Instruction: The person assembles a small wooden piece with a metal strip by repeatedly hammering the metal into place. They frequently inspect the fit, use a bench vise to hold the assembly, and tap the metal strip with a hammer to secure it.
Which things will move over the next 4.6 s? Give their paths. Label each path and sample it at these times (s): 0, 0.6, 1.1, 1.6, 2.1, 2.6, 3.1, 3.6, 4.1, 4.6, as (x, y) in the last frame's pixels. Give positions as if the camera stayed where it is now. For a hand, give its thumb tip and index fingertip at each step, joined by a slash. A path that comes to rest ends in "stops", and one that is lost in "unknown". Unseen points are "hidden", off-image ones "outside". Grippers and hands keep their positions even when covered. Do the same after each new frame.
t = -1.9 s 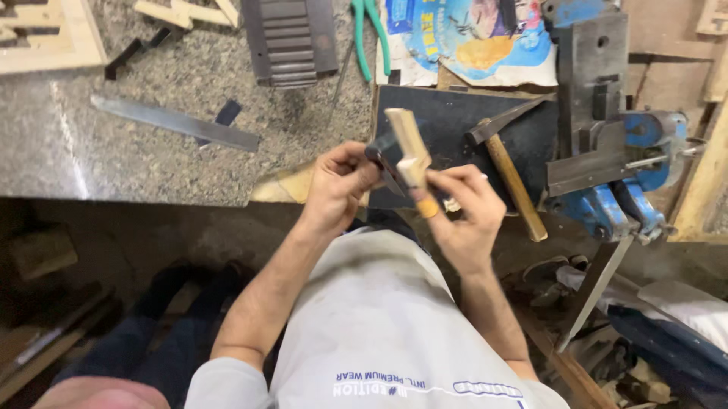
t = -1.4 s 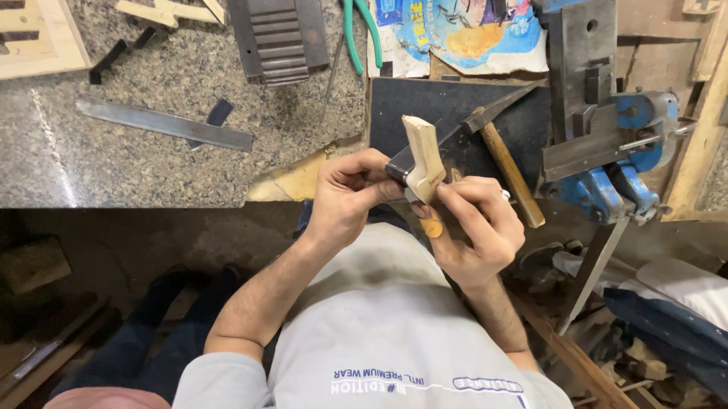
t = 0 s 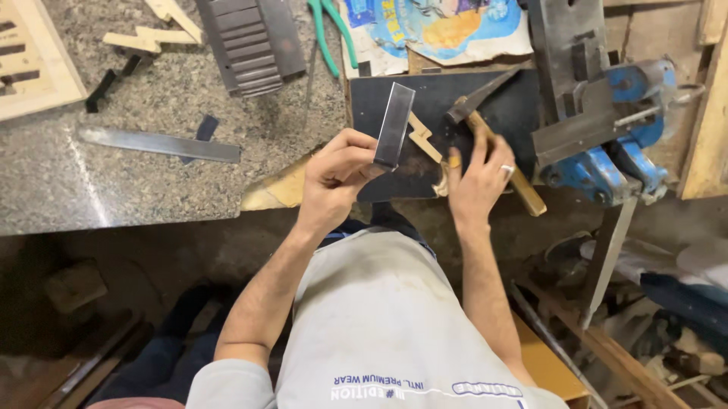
bent dark metal strip: (394, 127) (525, 174) (611, 229) (618, 234) (723, 104) outside outside outside outside outside
wooden-handled hammer: (491, 142) (565, 240) (605, 351) (604, 309) (620, 265) (529, 146) outside outside outside (500, 110)
left hand: (376, 174)/(382, 160) (488, 197)/(501, 189) (577, 227)/(581, 226) (586, 227)/(595, 226) (641, 120)/(699, 114) outside unknown
right hand: (454, 151)/(483, 131) (553, 237)/(544, 228) (593, 337)/(587, 333) (597, 304)/(608, 297) (619, 271)/(614, 263) (523, 156)/(553, 126) outside outside outside (501, 88)/(528, 64)

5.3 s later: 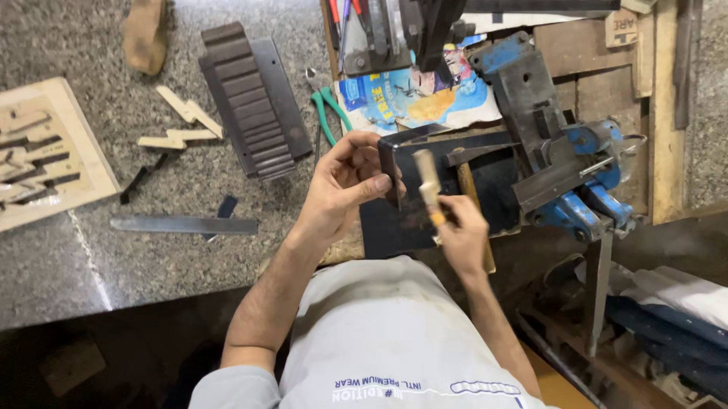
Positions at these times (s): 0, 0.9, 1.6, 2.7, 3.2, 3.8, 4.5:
bent dark metal strip: (396, 142) (423, 195) (530, 139) (556, 72) (572, 76) (445, 168) (376, 185)
zigzag wooden piece: (429, 184) (446, 195) (381, 199) (381, 199) (381, 199) (381, 199) (418, 188)
long steel lever of the blue bender: (598, 290) (598, 290) (598, 290) (568, 286) (587, 293) (603, 276) (603, 276)
left hand: (384, 181)/(383, 149) (417, 225)/(417, 204) (513, 146)/(524, 134) (530, 82)/(548, 74) (546, 75)/(570, 71) (432, 185)/(425, 152) (359, 212)/(351, 191)
right hand: (432, 208)/(439, 197) (430, 234)/(458, 225) (564, 262)/(598, 256) (597, 323)/(605, 324) (618, 349)/(628, 345) (493, 260)/(501, 247) (411, 219)/(425, 196)

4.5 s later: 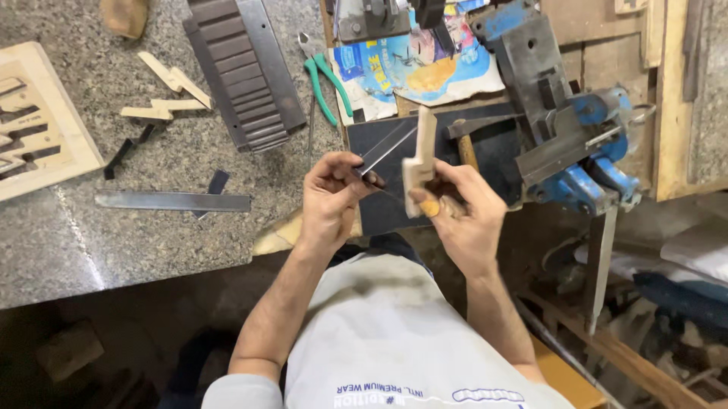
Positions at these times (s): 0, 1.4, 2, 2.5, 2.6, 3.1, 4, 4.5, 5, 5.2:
bent dark metal strip: (381, 150) (312, 160) (351, 181) (354, 188) (355, 189) (364, 195) (382, 190) (406, 234) (441, 258) (445, 251)
zigzag wooden piece: (420, 162) (386, 177) (373, 164) (363, 177) (363, 176) (368, 183) (413, 197) (441, 212) (460, 226) (459, 217)
left hand: (361, 178)/(354, 155) (311, 174)/(302, 155) (343, 188)/(336, 165) (354, 199)/(347, 179) (355, 199)/(348, 179) (355, 205)/(351, 189) (369, 227)/(371, 204) (375, 240)/(388, 222) (395, 264)/(432, 239) (397, 255)/(437, 231)
right hand: (416, 186)/(433, 162) (368, 190)/(384, 160) (373, 194)/(387, 161) (366, 208)/(378, 175) (366, 209)/(380, 177) (371, 212)/(387, 180) (403, 230)/(422, 207) (455, 267)/(452, 234) (476, 273)/(456, 258) (467, 255)/(449, 249)

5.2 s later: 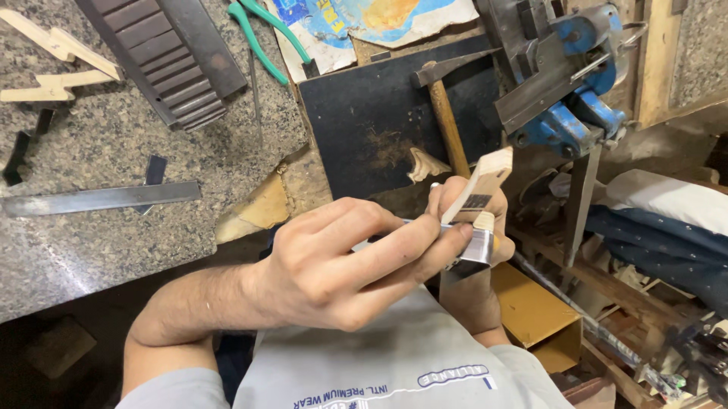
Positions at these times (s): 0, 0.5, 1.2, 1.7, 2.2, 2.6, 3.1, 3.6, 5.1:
bent dark metal strip: (471, 247) (470, 106) outside outside outside outside outside outside outside
zigzag wooden piece: (479, 197) (404, 138) (400, 96) stops
long steel lever of the blue bender: (581, 206) (581, 206) (557, 228) (554, 237) (555, 236) (547, 225) (539, 223) (550, 227) (543, 222)
left hand: (406, 254)/(462, 225) (442, 114)/(464, 83) outside outside outside outside outside outside outside
right hand: (476, 230)/(454, 223) (403, 145)/(411, 119) (598, 285)/(606, 286) (603, 301)/(612, 306) (604, 297)/(612, 303) (585, 280)/(594, 276) (563, 267)/(571, 268) (572, 265)/(584, 264) (553, 259)/(563, 258)

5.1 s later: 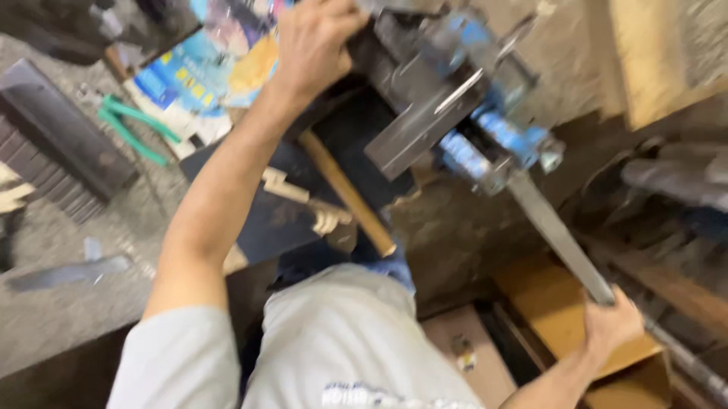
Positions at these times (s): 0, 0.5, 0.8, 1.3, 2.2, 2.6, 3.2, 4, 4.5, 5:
bent dark metal strip: (381, 9) (365, 23) (289, 183) (198, 262) (132, 276) (125, 296) (99, 335) (79, 326) (99, 303) (181, 259)
zigzag wooden piece: (284, 187) (284, 187) (284, 187) (250, 213) (161, 280) (160, 296) (189, 303) (207, 292) (221, 270) (257, 178)
left hand: (341, 40)/(361, 22) (346, 96)/(343, 51) (292, 234)/(281, 210) (193, 277)/(196, 243) (159, 310)/(138, 294) (154, 330)/(127, 316) (137, 377)/(99, 358) (131, 372)/(84, 358) (147, 348)/(99, 327) (179, 290)/(177, 261)
right hand: (573, 284)/(591, 280) (562, 275)/(577, 268) (298, 250)/(306, 224) (214, 258)/(180, 254) (129, 348)/(127, 310) (123, 365)/(119, 332) (152, 356)/(135, 336) (159, 341)/(150, 324) (174, 315)/(168, 296) (201, 258)/(186, 244)

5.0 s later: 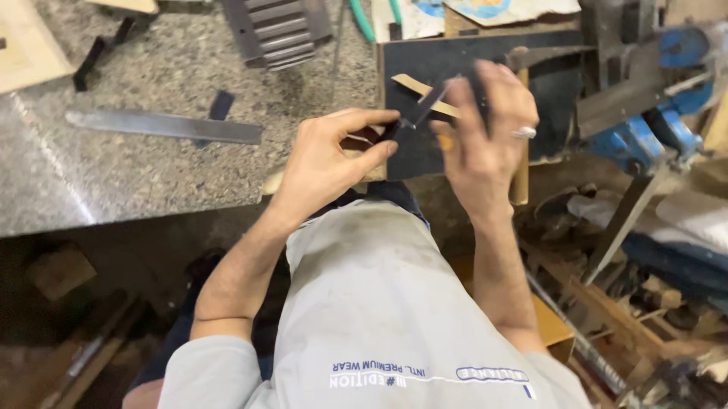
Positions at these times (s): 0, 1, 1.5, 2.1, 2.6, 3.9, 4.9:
bent dark metal strip: (419, 111) (419, 58) (439, 48) (459, 56) (407, 49) (461, 55) (475, 66)
zigzag wooden piece: (425, 95) (425, 95) (425, 95) (425, 95) (425, 95) (463, 93) (478, 99)
left hand: (389, 148)/(394, 115) (399, 69)/(397, 64) (411, 87)/(410, 83) (464, 87)/(470, 80) (396, 86)/(400, 57) (457, 120)/(450, 84) (466, 129)/(464, 87)
right hand: (441, 118)/(455, 93) (435, 103)/(457, 80) (459, 85)/(463, 71) (510, 110)/(530, 96) (455, 103)/(472, 79) (460, 135)/(466, 116) (480, 142)/(487, 123)

